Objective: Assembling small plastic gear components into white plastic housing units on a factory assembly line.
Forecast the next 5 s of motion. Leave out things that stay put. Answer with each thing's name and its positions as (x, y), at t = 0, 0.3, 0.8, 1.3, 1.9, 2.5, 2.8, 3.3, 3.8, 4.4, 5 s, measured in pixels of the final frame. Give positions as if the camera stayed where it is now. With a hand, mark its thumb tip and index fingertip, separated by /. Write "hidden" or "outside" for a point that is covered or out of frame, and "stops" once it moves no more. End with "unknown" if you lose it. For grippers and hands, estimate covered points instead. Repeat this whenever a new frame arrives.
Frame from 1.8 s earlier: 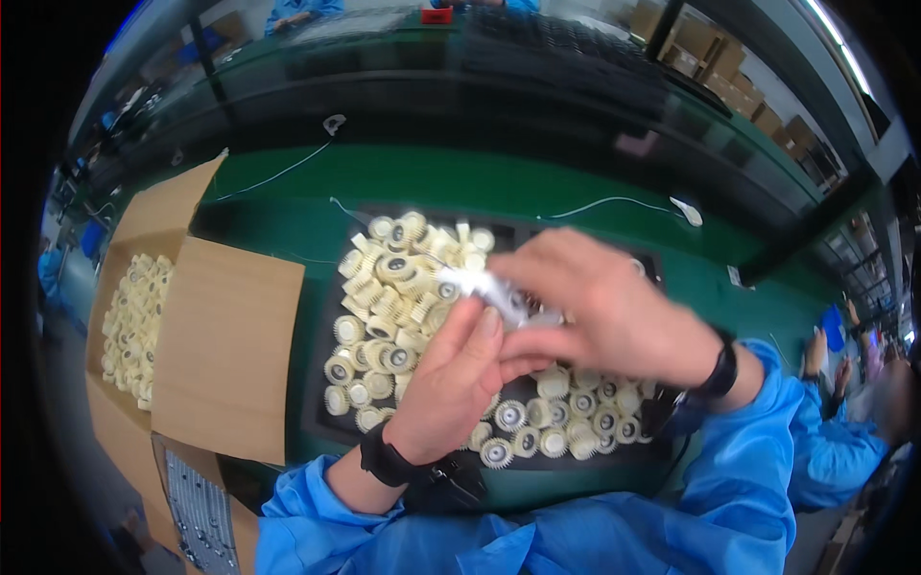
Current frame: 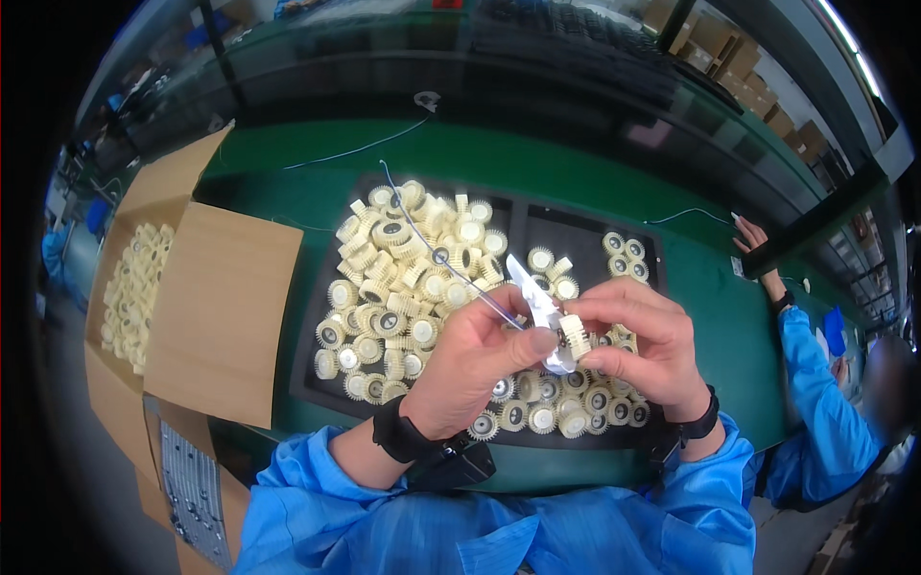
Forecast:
white plastic housing with wire: (540, 310) (542, 316) (543, 321) (482, 255) (628, 236) (742, 227) (781, 226) stops
white plastic housing with wire: (426, 101) (426, 101) (426, 101) (426, 101) (426, 101) (499, 87) (499, 260) (499, 339) (369, 237) (519, 249) (607, 373)
cream plastic gear: (574, 336) (578, 337) (570, 343) (530, 268) (628, 254) (736, 240) (784, 235) stops
cream plastic gear: hidden hidden hidden hidden hidden hidden hidden (628, 244) (614, 244) (615, 270) (637, 320)
left hand: (550, 333)/(551, 306) (555, 337)/(553, 312) (550, 315)/(564, 316) (514, 294)/(515, 245) (556, 352)/(573, 339) (504, 291)/(516, 268) (473, 287)/(473, 220) (453, 352)/(494, 241) (297, 252)/(356, 162) (517, 184)/(558, 156) (547, 294)/(609, 310)
right hand: (582, 364)/(573, 306) (583, 364)/(574, 309) (586, 373)/(577, 315) (541, 305)/(515, 226) (614, 159)/(627, 150) (561, 118)/(557, 132) (597, 332)/(567, 277) (590, 359)/(593, 304) (611, 272)/(614, 244) (612, 287)/(619, 252) (619, 346)/(624, 284)

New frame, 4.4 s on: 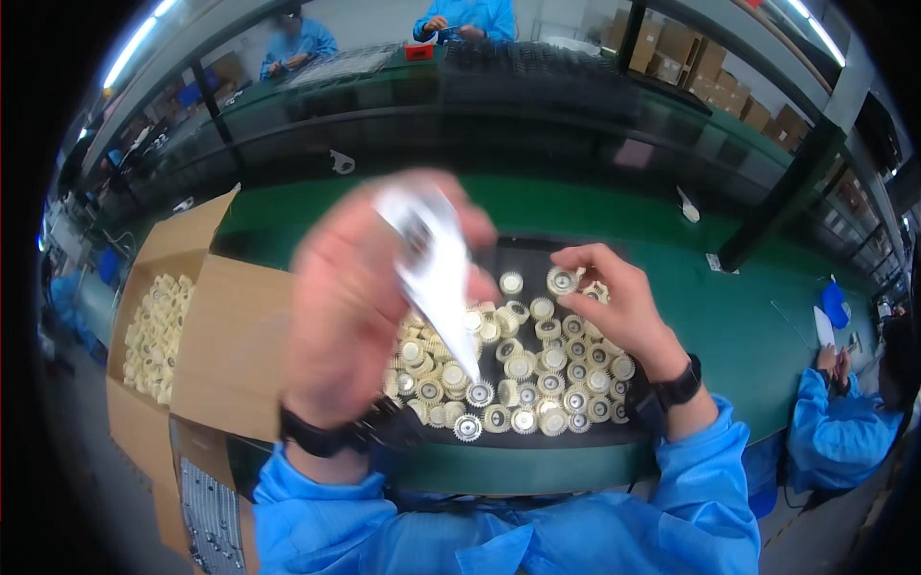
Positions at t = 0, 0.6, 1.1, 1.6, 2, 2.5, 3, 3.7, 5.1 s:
white plastic housing with wire: (432, 266) (495, 336) (484, 345) (487, 333) (504, 344) (505, 358) (514, 353) (492, 341) hidden
white plastic housing with wire: (341, 162) (341, 162) (341, 162) (341, 162) (341, 162) (341, 162) (341, 162) (341, 162) (570, 115)
cream plastic gear: (563, 280) (567, 315) (559, 306) (575, 290) (547, 326) (544, 345) (531, 331) (525, 327) hidden
left hand: (367, 221)/(452, 193) (478, 303)/(550, 313) (480, 313)/(550, 311) (485, 308)/(536, 287) (513, 328)/(533, 308) (519, 338)/(538, 318) (506, 303)/(553, 307) (478, 280)/(542, 297) (428, 299)/(437, 276)
right hand: (568, 296)/(567, 264) (564, 343)/(558, 288) (566, 334)/(553, 275) (585, 314)/(581, 266) (555, 348)/(549, 301) (551, 368)/(553, 323) (543, 355)/(554, 293) (539, 373)/(509, 301) (574, 124)/(585, 121)

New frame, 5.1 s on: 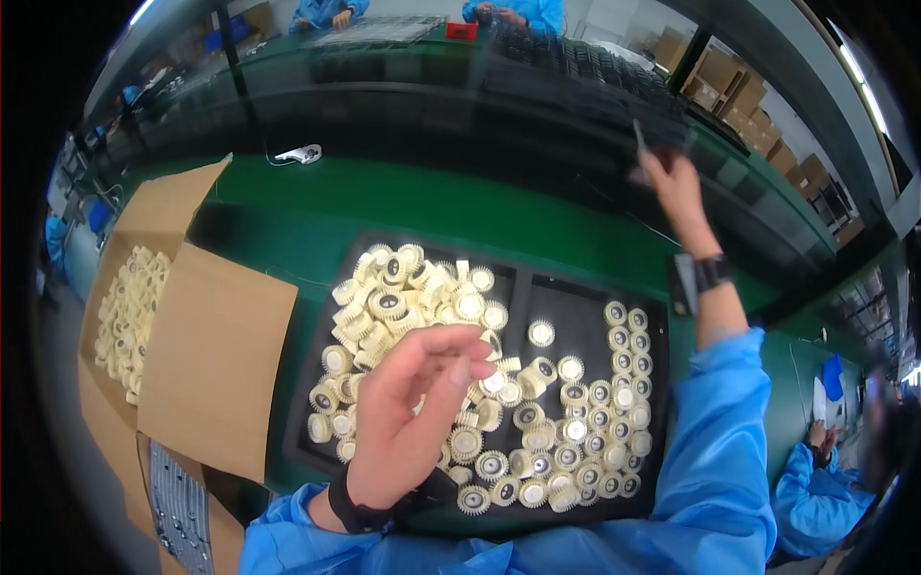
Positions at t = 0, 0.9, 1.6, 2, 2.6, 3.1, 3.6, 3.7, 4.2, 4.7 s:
white plastic housing with wire: (642, 148) (435, 356) (547, 437) (540, 417) (564, 453) (492, 412) (611, 125) (598, 168) (629, 192) (722, 284)
white plastic housing with wire: (299, 154) (299, 154) (299, 154) (299, 154) (299, 154) (299, 154) (299, 154) (299, 154) (449, 189) (522, 424)
cream plastic gear: hidden (540, 366) (602, 402) (610, 402) (572, 433) hidden hidden hidden hidden (724, 295)
left hand: (463, 370)/(477, 337) (435, 366)/(446, 281) (522, 430)/(570, 386) (534, 426)/(560, 371) (567, 474)/(569, 414) (534, 421)/(542, 372) (489, 438)/(498, 375) (497, 439)/(510, 381) (512, 439)/(534, 398) (527, 403)/(546, 343)
right hand: (639, 155)/(647, 153) (557, 378)/(536, 352) (599, 435)/(603, 384) (623, 431)/(623, 378) (584, 456)/(587, 424) (533, 449)/(516, 385) (598, 130)/(608, 122) (585, 176)/(594, 168) (529, 203)/(524, 182) (529, 445)/(549, 368)

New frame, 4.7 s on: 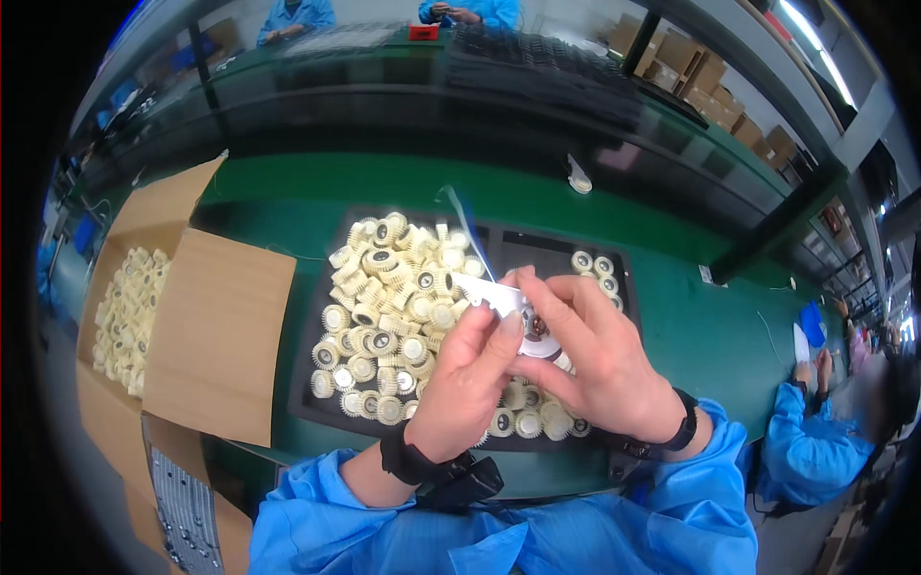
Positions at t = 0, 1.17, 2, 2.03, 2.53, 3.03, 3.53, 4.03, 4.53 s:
white plastic housing with wire: (511, 310) (539, 316) (545, 326) (536, 324) (460, 47) (463, 163) (708, 268) stops
cream plastic gear: hidden (567, 322) (551, 356) (549, 354) (600, 335) (657, 312) (715, 286) stops
left hand: (514, 318)/(525, 275) (505, 308)/(527, 296) (534, 335)/(544, 320) (532, 333)/(542, 317) (500, 322)/(530, 313) (546, 360)/(570, 353) (523, 350)/(543, 341) (516, 333)/(525, 324) (524, 351)/(536, 336)
right hand: (521, 362)/(528, 281) (580, 334)/(561, 293) (553, 374)/(553, 340) (553, 376)/(550, 336) (522, 117)/(505, 113) (474, 180)/(486, 175) (609, 281)/(602, 263) (519, 341)/(533, 324) (529, 331)/(536, 305)

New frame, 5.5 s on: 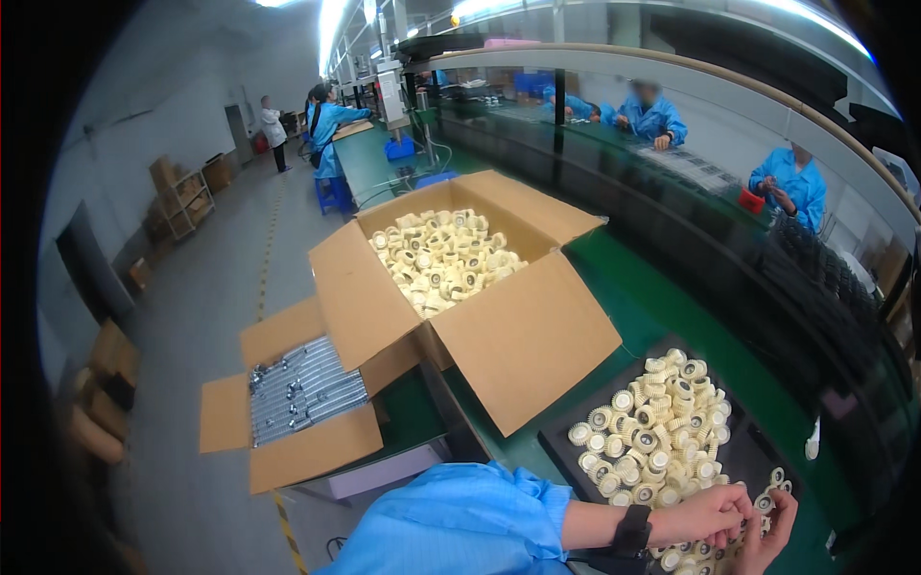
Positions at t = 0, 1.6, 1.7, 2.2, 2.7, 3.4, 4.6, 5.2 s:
cream plastic gear: (764, 505) (759, 515) (757, 514) (749, 510) (749, 513) (746, 507) hidden (743, 513)
left hand: (740, 517)/(745, 518) (737, 532)/(742, 532) (736, 532)/(742, 532) (731, 529)/(735, 533) (724, 545)/(740, 534) (724, 540)/(735, 534) (735, 540)/(728, 547) (731, 542)/(730, 544)
right hand: (756, 511)/(774, 492) (753, 523)/(769, 496) (751, 522)/(766, 494) (739, 523)/(756, 494) (738, 523)/(753, 497) (740, 514)/(751, 492) (726, 525)/(743, 501) (725, 527)/(746, 500)

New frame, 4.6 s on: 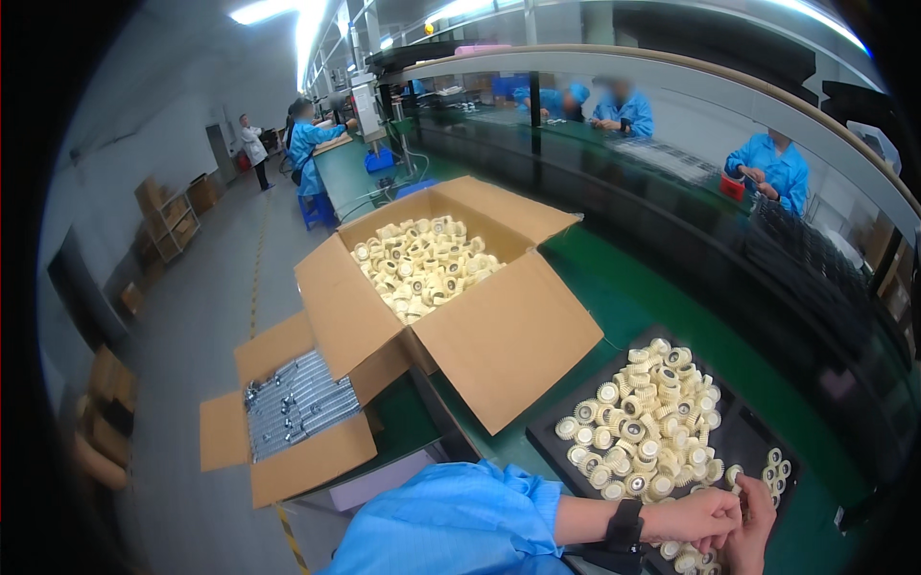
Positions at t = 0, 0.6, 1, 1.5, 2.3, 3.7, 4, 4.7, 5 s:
left hand: (736, 522)/(730, 530) (732, 525)/(731, 527) (732, 528)/(733, 527) (731, 528)/(732, 530) (730, 529)/(731, 535) (727, 533)/(726, 536) (727, 533)/(726, 536) (719, 536)/(724, 537) (712, 537)/(722, 537)

